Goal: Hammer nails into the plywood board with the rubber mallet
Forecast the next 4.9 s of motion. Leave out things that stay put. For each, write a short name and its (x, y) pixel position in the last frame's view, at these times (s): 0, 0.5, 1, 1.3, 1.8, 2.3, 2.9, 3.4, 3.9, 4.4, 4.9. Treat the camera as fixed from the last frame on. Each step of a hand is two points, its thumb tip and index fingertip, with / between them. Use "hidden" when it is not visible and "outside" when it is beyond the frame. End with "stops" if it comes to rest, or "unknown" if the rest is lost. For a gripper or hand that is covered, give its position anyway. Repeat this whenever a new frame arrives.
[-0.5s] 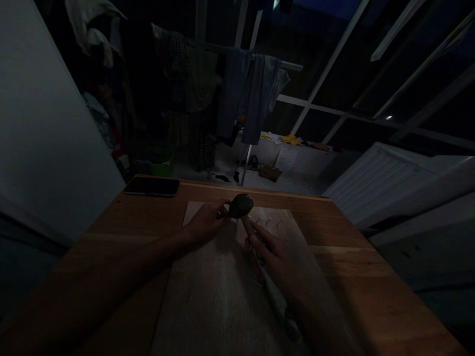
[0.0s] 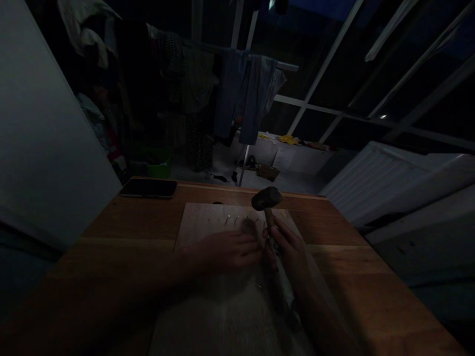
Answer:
rubber mallet: (276, 252) (276, 255) (271, 257) (265, 260) (247, 261) (274, 251) (268, 253) (265, 258) (248, 264) (236, 264) (284, 302)
left hand: (248, 255)/(255, 254) (240, 242)/(247, 245) (218, 219)/(222, 218) (219, 218)/(223, 212) (217, 219)/(223, 208) (256, 288)/(261, 286) (236, 257)/(244, 259) (210, 217)/(211, 215) (211, 218)/(213, 210) (210, 217)/(215, 209) (209, 216)/(211, 206)
right hand: (268, 227)/(261, 218) (267, 228)/(260, 220) (263, 229)/(257, 223) (254, 230)/(247, 221) (235, 235)/(230, 222) (266, 224)/(260, 221) (260, 226)/(252, 219) (256, 228)/(250, 221) (236, 233)/(231, 221) (222, 239)/(220, 225) (292, 274)/(277, 276)

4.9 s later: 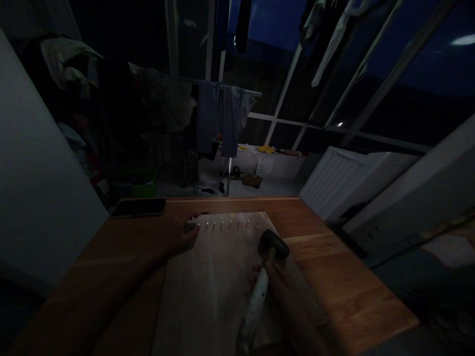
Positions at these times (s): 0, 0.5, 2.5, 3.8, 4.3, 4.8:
plywood board: (230, 273) (230, 273) (237, 280) stops
left hand: (198, 226)/(199, 217) (157, 307)/(178, 270) (193, 305)/(200, 279) (224, 228)/(224, 234) (228, 233)/(226, 235) (194, 292)/(196, 274)
right hand: (266, 260)/(258, 267) (288, 303)/(279, 282) (309, 282)/(303, 277) (245, 225)/(238, 225) (240, 237)/(230, 237) (301, 270)/(294, 258)

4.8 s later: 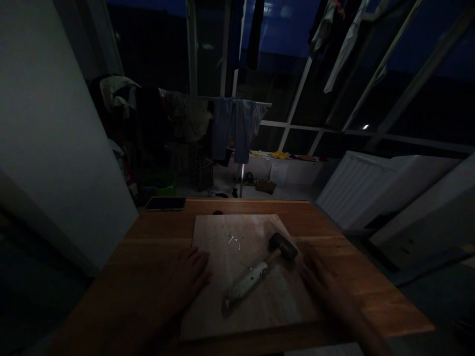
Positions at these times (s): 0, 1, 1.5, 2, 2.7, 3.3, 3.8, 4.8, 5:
rubber mallet: (258, 270) (258, 270) (258, 270) (299, 286) (311, 275) (312, 275) (305, 256) (312, 274) (311, 274)
plywood board: (243, 267) (215, 262) (254, 265) stops
left hand: (208, 270)/(210, 258) (178, 262)/(181, 254) (239, 264)/(246, 260) (261, 260)/(266, 261) (278, 222)/(282, 222) (279, 226)/(283, 224) (277, 226)/(282, 225) unknown
right hand: (304, 263)/(299, 254) (272, 285)/(262, 268) (309, 274)/(301, 268) (290, 260)/(286, 259) (300, 254)/(295, 238) (298, 251)/(294, 249) (292, 233)/(287, 234) (299, 247)/(295, 251) (300, 247)/(296, 254)

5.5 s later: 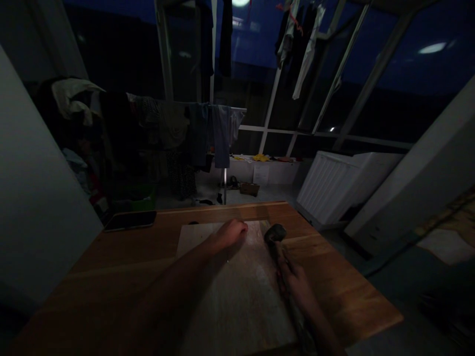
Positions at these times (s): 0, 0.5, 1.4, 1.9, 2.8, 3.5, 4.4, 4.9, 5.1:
rubber mallet: (289, 282) (290, 283) (273, 265) (282, 278) (282, 288) (281, 285) (264, 265) (268, 271) (272, 286)
right hand: (277, 256)/(275, 265) (277, 256)/(273, 261) (259, 244)/(256, 242) (267, 258)/(264, 253) (271, 267)/(266, 267) (269, 265)/(264, 261) (250, 243)/(247, 242) (254, 251)/(252, 246) (260, 266)/(256, 262)

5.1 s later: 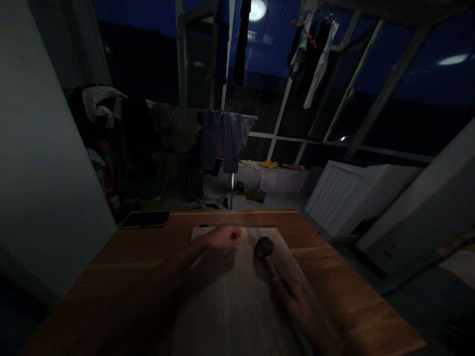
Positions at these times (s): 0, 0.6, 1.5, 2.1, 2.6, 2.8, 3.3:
rubber mallet: (284, 294) (284, 293) (284, 292) (265, 273) (278, 292) stops
left hand: (237, 243)/(239, 240) (225, 252)/(231, 250) (240, 238)/(243, 236) (240, 240)/(243, 237) (234, 238)/(235, 236) (228, 255)/(231, 251) (225, 252)/(231, 252)
right hand: (272, 272)/(267, 269) (276, 271)/(269, 269) (274, 271)/(268, 269) (252, 250)/(248, 243) (268, 277)/(262, 267) (270, 272)/(264, 266) (271, 272)/(263, 268)

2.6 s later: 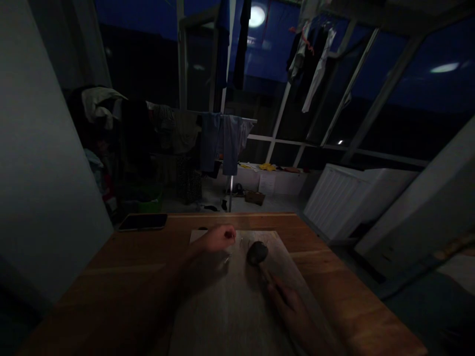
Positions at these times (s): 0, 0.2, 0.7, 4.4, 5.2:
rubber mallet: (278, 298) (279, 297) (278, 296) (269, 292) (246, 276)
left hand: (233, 241)/(234, 240) (227, 259)/(230, 255) (224, 256)/(230, 256) (226, 243)/(229, 238) (225, 243)/(227, 243)
right hand: (268, 282)/(262, 272) (269, 277)/(263, 270) (271, 277)/(262, 273) (260, 276)/(253, 267) (237, 255)/(232, 245)

